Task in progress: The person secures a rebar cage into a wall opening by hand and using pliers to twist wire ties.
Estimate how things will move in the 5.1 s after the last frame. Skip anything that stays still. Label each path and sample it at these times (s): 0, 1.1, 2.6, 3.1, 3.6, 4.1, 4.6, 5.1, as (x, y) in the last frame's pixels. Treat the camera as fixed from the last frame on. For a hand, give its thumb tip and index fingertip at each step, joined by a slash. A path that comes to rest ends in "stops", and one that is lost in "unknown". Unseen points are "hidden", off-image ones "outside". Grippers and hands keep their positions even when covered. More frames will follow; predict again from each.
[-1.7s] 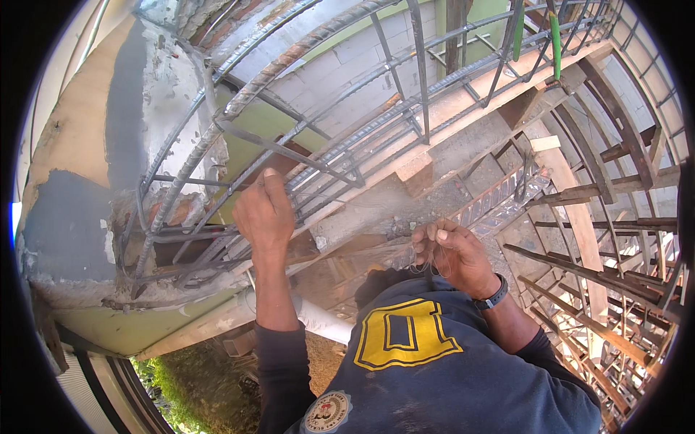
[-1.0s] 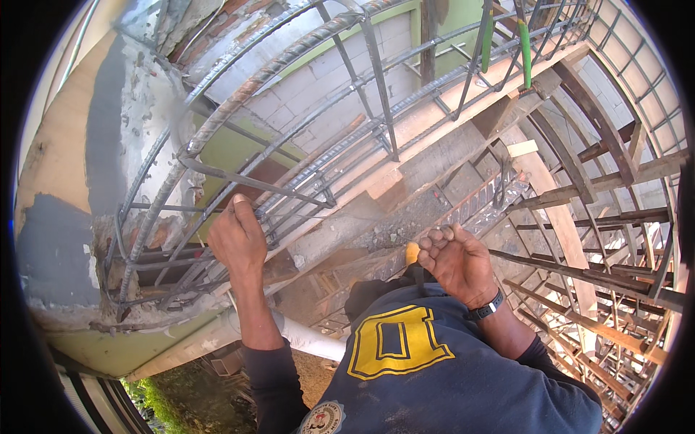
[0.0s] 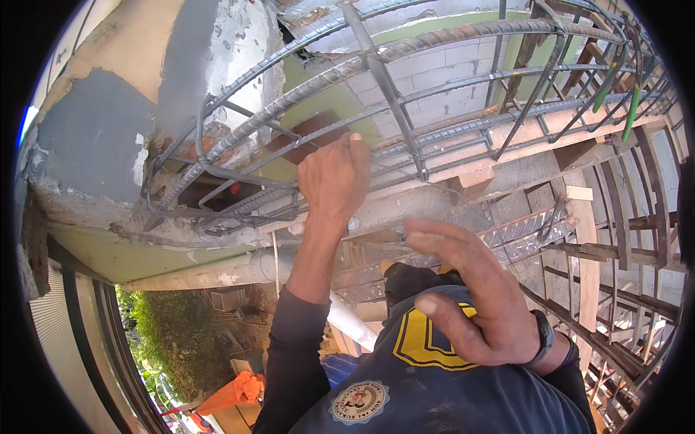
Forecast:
thin tie wire: hidden (467, 171) (439, 156) (430, 155) (428, 155) (449, 226) (445, 247) (464, 228)
left hand: (360, 132)/(356, 152) (397, 141)/(366, 155) (406, 147)/(370, 157) (411, 146)/(370, 147) (416, 149)/(383, 142) (415, 145)/(404, 133) (414, 144)/(404, 135) (409, 143)/(400, 135)
right hand: (456, 298)/(447, 241) (476, 188)/(471, 177) (436, 167)/(439, 153) (423, 166)/(443, 163) (431, 159)/(439, 162) (444, 163)/(431, 168) (423, 181)/(438, 165) (431, 159)/(421, 173)

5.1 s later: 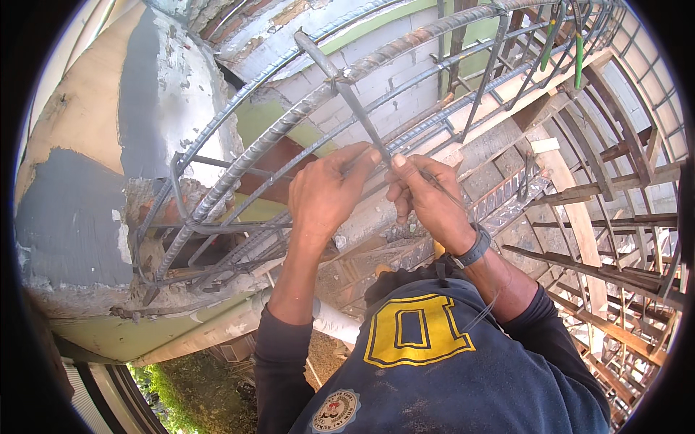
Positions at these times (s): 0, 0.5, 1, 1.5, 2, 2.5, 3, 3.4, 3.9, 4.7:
green-handled pliers: (565, 26) (565, 26) (565, 26) (514, 139) (452, 229) (439, 219) (431, 220) (430, 229) (437, 217) (425, 181)
thin tie wire: (445, 217) (439, 188) (439, 188) (439, 188) (439, 188) (439, 188) (439, 188) (459, 190) (485, 198) (412, 179)
left hand: (373, 156)/(362, 150) (365, 160)/(352, 156) (384, 154)/(374, 148) (388, 151)/(376, 145) (386, 154)/(364, 148) (383, 152)/(369, 148) (385, 152)/(370, 147) (383, 151)/(370, 145) (384, 153)/(368, 147) (379, 156)/(361, 147)
right hand: (397, 164)/(392, 179) (522, 149)/(538, 128) (571, 33)/(573, 26) unknown

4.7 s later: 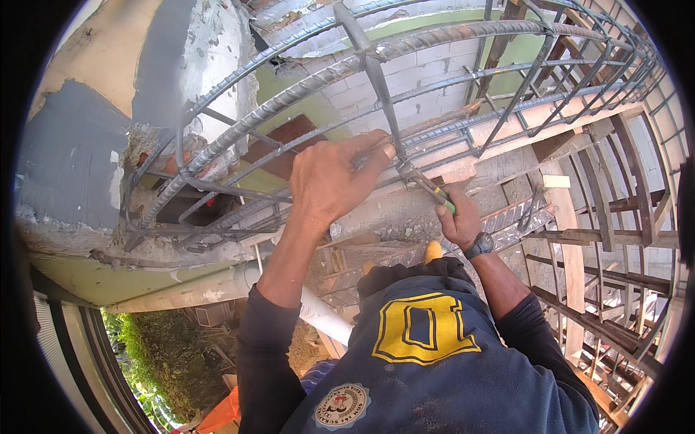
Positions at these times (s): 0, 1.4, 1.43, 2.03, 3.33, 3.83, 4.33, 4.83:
green-handled pliers: (431, 189) (457, 218) (457, 219) (459, 213) (448, 217) (457, 204) (470, 212) (462, 205)
thin tie wire: (418, 184) (480, 219) (480, 220) (446, 199) (408, 181) (480, 205) (486, 206) (420, 177)
left hand: (389, 154)/(373, 141) (406, 156)/(386, 143) (403, 157)/(384, 144) (405, 154)/(385, 142) (396, 159)/(371, 146) stops
right hand: (436, 208)/(442, 194) (478, 248)/(474, 255) (478, 249)/(475, 257) (476, 248)/(471, 229) (465, 286)/(460, 255) (474, 244)/(485, 221) (498, 220)/(482, 253) (482, 249)/(499, 208)

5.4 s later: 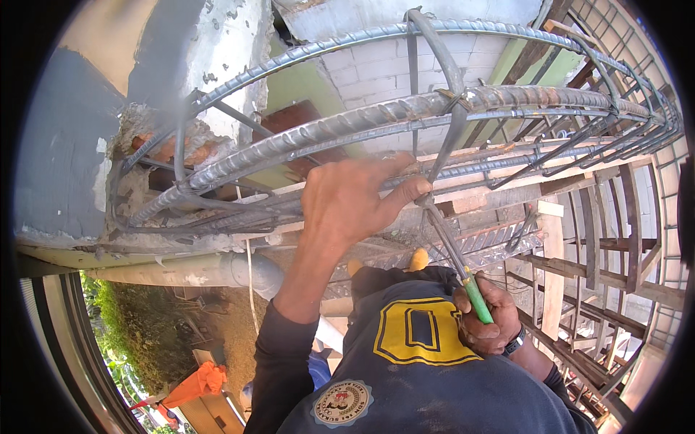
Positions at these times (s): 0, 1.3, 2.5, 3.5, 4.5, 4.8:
green-handled pliers: (456, 260) (481, 241) (468, 255) (478, 245) (471, 240) (476, 244)
thin tie wire: (421, 226) (484, 206) (454, 230) (440, 234) (460, 191) (458, 193)
left hand: (424, 190)/(395, 163) (434, 187)/(406, 166) (407, 191)/(426, 159) (404, 190)/(432, 159) (415, 189)/(435, 157) (416, 190)/(434, 156)
right hand: (486, 276)/(466, 305) (505, 268)/(482, 289) (498, 303)/(489, 283) (495, 297)/(480, 278) (477, 271)/(476, 271) (467, 295)/(476, 276)

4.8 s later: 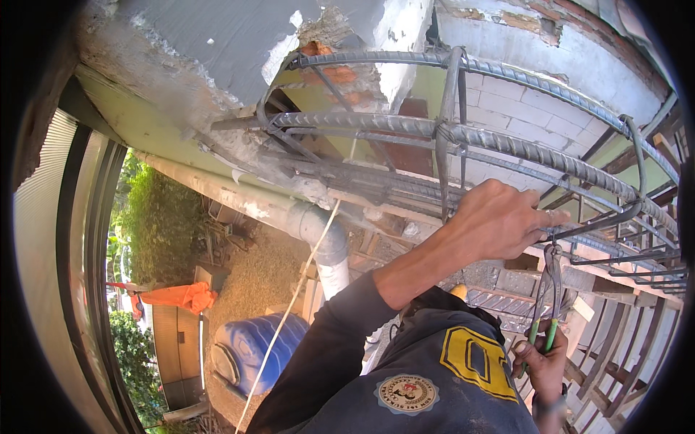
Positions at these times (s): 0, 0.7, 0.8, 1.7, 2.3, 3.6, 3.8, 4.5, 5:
green-handled pliers: (546, 304) (552, 295) (557, 298) (546, 293) (541, 309) (548, 308) (538, 320) (548, 306) (537, 303)
thin tie wire: (554, 255) (563, 271) (572, 278) (556, 239) (552, 252) (542, 268) (549, 262) (536, 267) (533, 278)
left hand: (537, 236)/(564, 217) (535, 235)/(558, 217) (538, 235)/(560, 218) (542, 232)/(560, 217) (536, 232)/(557, 217) (534, 292)/(534, 270) (531, 287)/(519, 285) (528, 294)/(511, 298) (530, 298)/(510, 306)
right hand: (520, 344)/(531, 332) (545, 337)/(562, 316) (552, 334)/(562, 317) (527, 342)/(544, 315) (552, 333)/(531, 337) (550, 348)/(544, 354) (543, 362)/(531, 360) (557, 345)/(526, 348) (544, 345)/(516, 346)

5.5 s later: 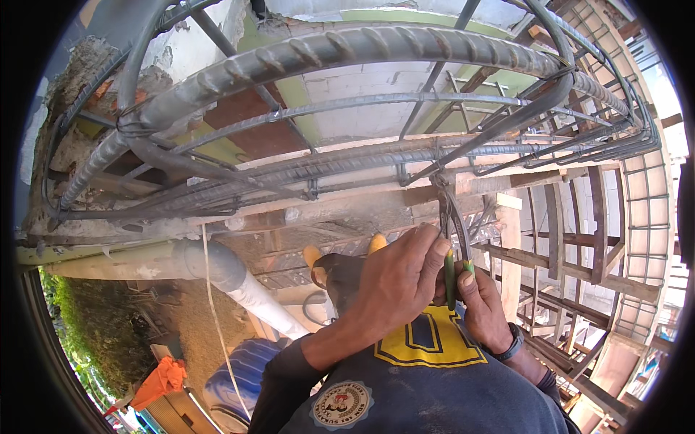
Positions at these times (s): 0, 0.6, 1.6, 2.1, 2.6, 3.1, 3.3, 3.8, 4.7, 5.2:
green-handled pliers: (455, 239) (463, 256) (488, 223) (478, 239) (476, 217) (463, 220) (473, 234) (405, 274) (483, 251) (601, 164)
thin tie wire: (443, 206) (486, 201) (450, 155) (453, 166) (452, 173) hidden hidden hidden hidden hidden
left hand: (445, 240)/(432, 251) (475, 203)/(473, 224) (498, 189)/(488, 188) (481, 185)/(484, 197) (484, 192)/(489, 184) (437, 218)/(466, 216) (406, 256)/(439, 234) (310, 297)/(348, 277) (424, 311)/(408, 323) (310, 249)/(336, 283)
right hand: (471, 272)/(440, 279) (487, 250)/(463, 316) (491, 261)/(493, 267) (483, 270)/(465, 265) (505, 255)/(476, 274) (473, 265)/(457, 243) (493, 293)/(479, 272) (415, 310)/(397, 264) (497, 242)/(478, 231) (608, 160)/(599, 149)

